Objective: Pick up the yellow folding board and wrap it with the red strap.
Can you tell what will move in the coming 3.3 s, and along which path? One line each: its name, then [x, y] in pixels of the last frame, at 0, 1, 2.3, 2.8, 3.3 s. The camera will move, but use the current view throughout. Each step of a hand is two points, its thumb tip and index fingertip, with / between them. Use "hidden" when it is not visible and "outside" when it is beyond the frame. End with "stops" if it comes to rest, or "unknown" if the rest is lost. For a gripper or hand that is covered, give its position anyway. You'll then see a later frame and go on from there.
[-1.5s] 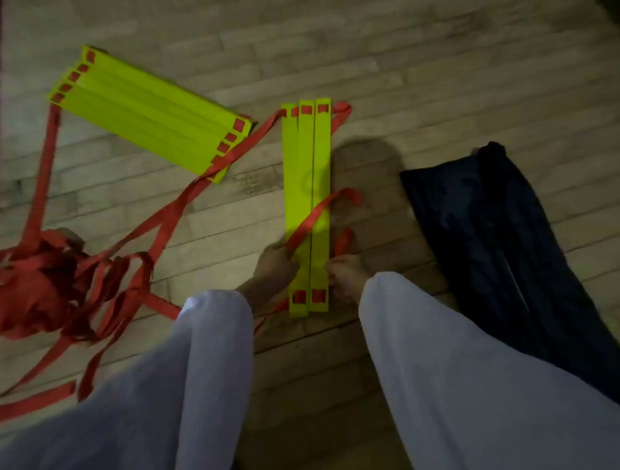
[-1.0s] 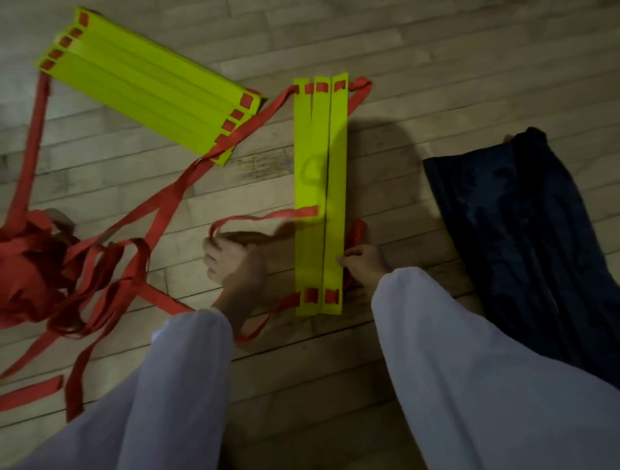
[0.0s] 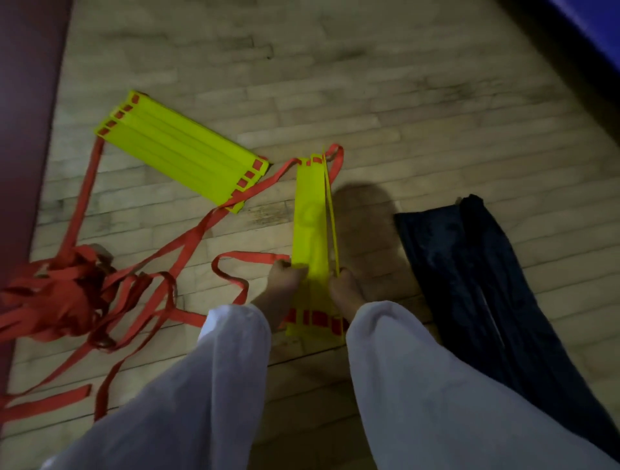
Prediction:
yellow folding board: [314, 240] [373, 287] [255, 248] [329, 240] [290, 252]
red strap: [228, 276] [228, 276] [228, 276] [228, 276] [195, 167]
left hand: [306, 270]/[304, 269] [339, 342]/[370, 322] [275, 197]/[273, 218] [216, 92]/[260, 176] [102, 73]/[68, 65]
right hand: [330, 271]/[331, 276] [370, 331]/[352, 365] [309, 369]/[297, 282] [339, 276]/[302, 277] [350, 297]/[289, 359]

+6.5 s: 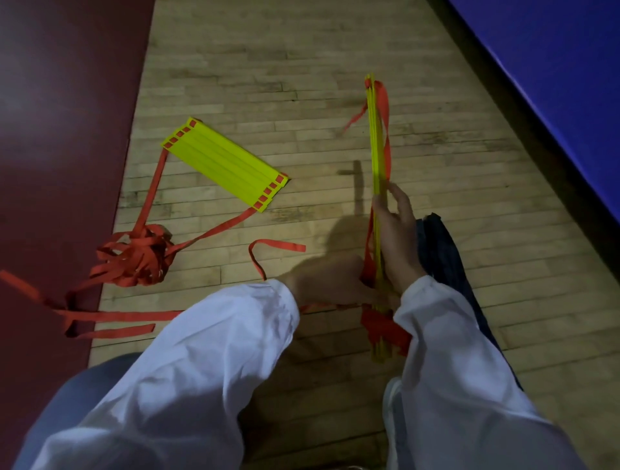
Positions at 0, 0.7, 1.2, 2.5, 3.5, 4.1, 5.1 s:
yellow folding board: [378, 213] [392, 200] [390, 185] [388, 198] [396, 212] [375, 194] [384, 203]
red strap: [368, 271] [361, 274] [335, 302] [336, 303] [341, 309] [325, 302] [335, 295]
left hand: [394, 292]/[360, 296] [386, 295]/[355, 310] [375, 278]/[347, 304] [381, 278]/[366, 291] [397, 297]/[383, 309] [379, 290]/[364, 305] [398, 271]/[379, 293]
right hand: [379, 192]/[387, 177] [373, 190]/[364, 185] [375, 194]/[371, 189] [393, 175]/[371, 175] [411, 163]/[368, 188] [384, 171]/[356, 205] [388, 171]/[370, 181]

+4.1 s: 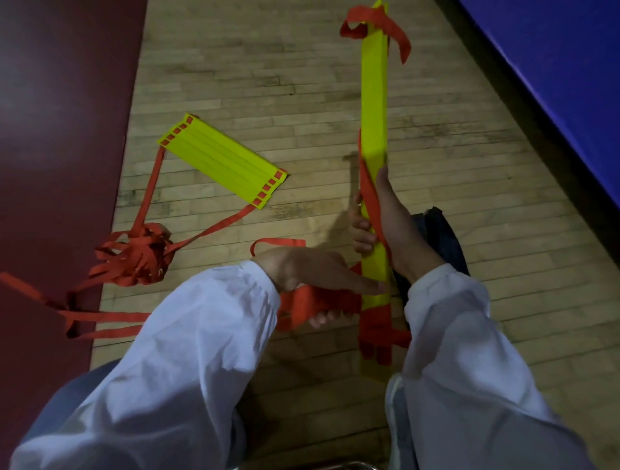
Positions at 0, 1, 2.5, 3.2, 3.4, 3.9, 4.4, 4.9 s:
yellow folding board: [374, 189] [384, 199] [386, 222] [364, 191] [364, 192] [386, 216] [386, 203] [354, 179]
red strap: [325, 300] [334, 293] [335, 290] [325, 294] [327, 297] [343, 289] [357, 290] [324, 312]
left hand: [380, 288]/[364, 303] [399, 270]/[379, 291] [391, 264]/[389, 282] [384, 278]/[356, 302] [373, 272]/[365, 279] [402, 252]/[393, 266] [379, 293]/[373, 293] [344, 316]/[355, 310]
right hand: [383, 165]/[355, 201] [387, 166]/[369, 176] [359, 181]/[344, 194] [348, 188]/[346, 212] [348, 188]/[345, 211] unknown

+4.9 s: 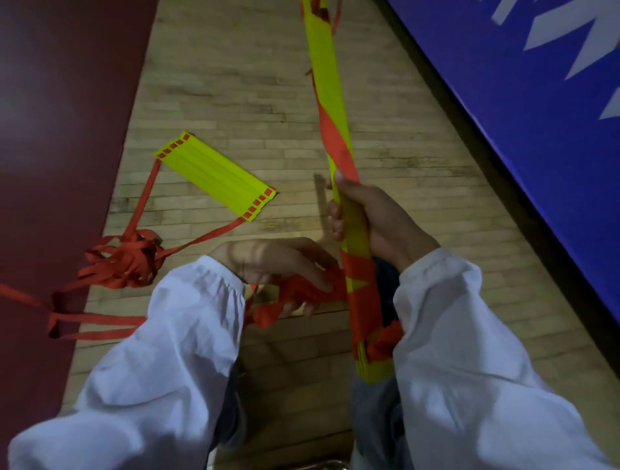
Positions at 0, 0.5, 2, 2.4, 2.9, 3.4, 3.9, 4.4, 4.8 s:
yellow folding board: [346, 189] [343, 195] [367, 191] [367, 192] [370, 186] [372, 189] [372, 187] [362, 196] [358, 192]
red strap: [320, 288] [324, 288] [342, 270] [339, 275] [330, 273] [334, 270] stops
left hand: [336, 288]/[343, 289] [364, 271]/[363, 282] [349, 285]/[355, 287] [357, 274]/[363, 286] [363, 265]/[359, 283] [385, 251]/[372, 272] [365, 255]/[360, 264] [359, 267]/[358, 267] [367, 268]/[377, 267]
right hand: [330, 174]/[326, 184] [332, 175]/[320, 181] [348, 181]/[342, 180] [347, 184]/[342, 180] [352, 181]/[350, 180] [365, 161]/[358, 179] [368, 161]/[359, 168] [347, 177]/[343, 180] [343, 184]/[341, 180]

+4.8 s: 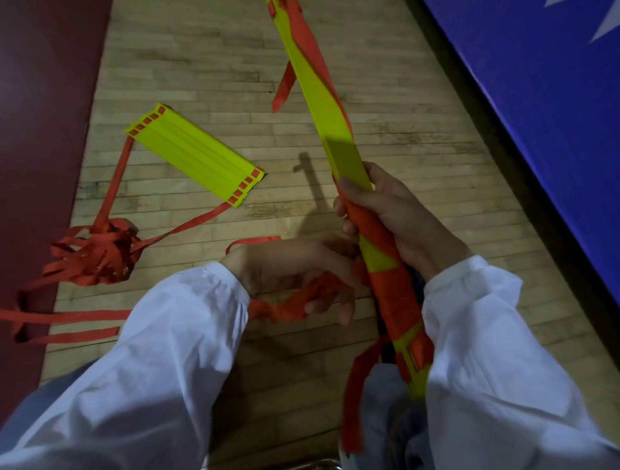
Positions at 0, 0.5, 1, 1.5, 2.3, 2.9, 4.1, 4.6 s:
yellow folding board: [354, 189] [351, 180] [359, 180] [338, 171] [291, 136] [277, 156] [293, 137] [290, 135]
red strap: [322, 288] [318, 286] [312, 280] [303, 267] [287, 238] [283, 243] [282, 242] [285, 232]
left hand: [364, 290]/[377, 287] [355, 272]/[360, 284] [352, 268]/[361, 279] [364, 234]/[353, 251] [337, 198]/[334, 230] [334, 191]/[326, 229] [337, 193]/[326, 240] [324, 179]/[327, 226]
right hand: [334, 179]/[332, 173] [332, 188]/[343, 173] [336, 182]/[346, 168] [343, 186]/[326, 196] [333, 241]/[329, 235] [329, 194]/[320, 231] [322, 225]/[329, 243] [322, 226]/[334, 239]

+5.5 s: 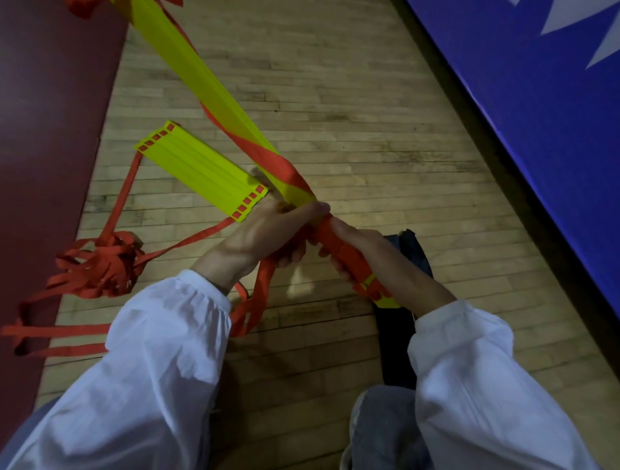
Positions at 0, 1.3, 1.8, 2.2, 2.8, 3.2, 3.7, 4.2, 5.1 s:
yellow folding board: [268, 160] [286, 168] [283, 160] [268, 162] [260, 169] [267, 169] [257, 182] [274, 179] [252, 186]
red strap: [271, 264] [292, 256] [284, 247] [281, 241] [281, 247] [282, 252] [279, 251] [288, 255] [288, 256]
left hand: [328, 202]/[319, 239] [337, 228]/[335, 254] [317, 195]/[328, 238] [319, 180]/[321, 236] [320, 199]/[319, 241] [325, 196]/[317, 247] [313, 215]/[319, 239] [320, 221]/[330, 241] [322, 199]/[331, 245]
right hand: [332, 217]/[319, 255] [330, 268]/[323, 269] [323, 263]/[324, 263] [317, 254]/[326, 255] [331, 217]/[319, 262] [338, 217]/[331, 254] [326, 232]/[337, 242] [337, 231]/[337, 239] [323, 246]/[352, 244]

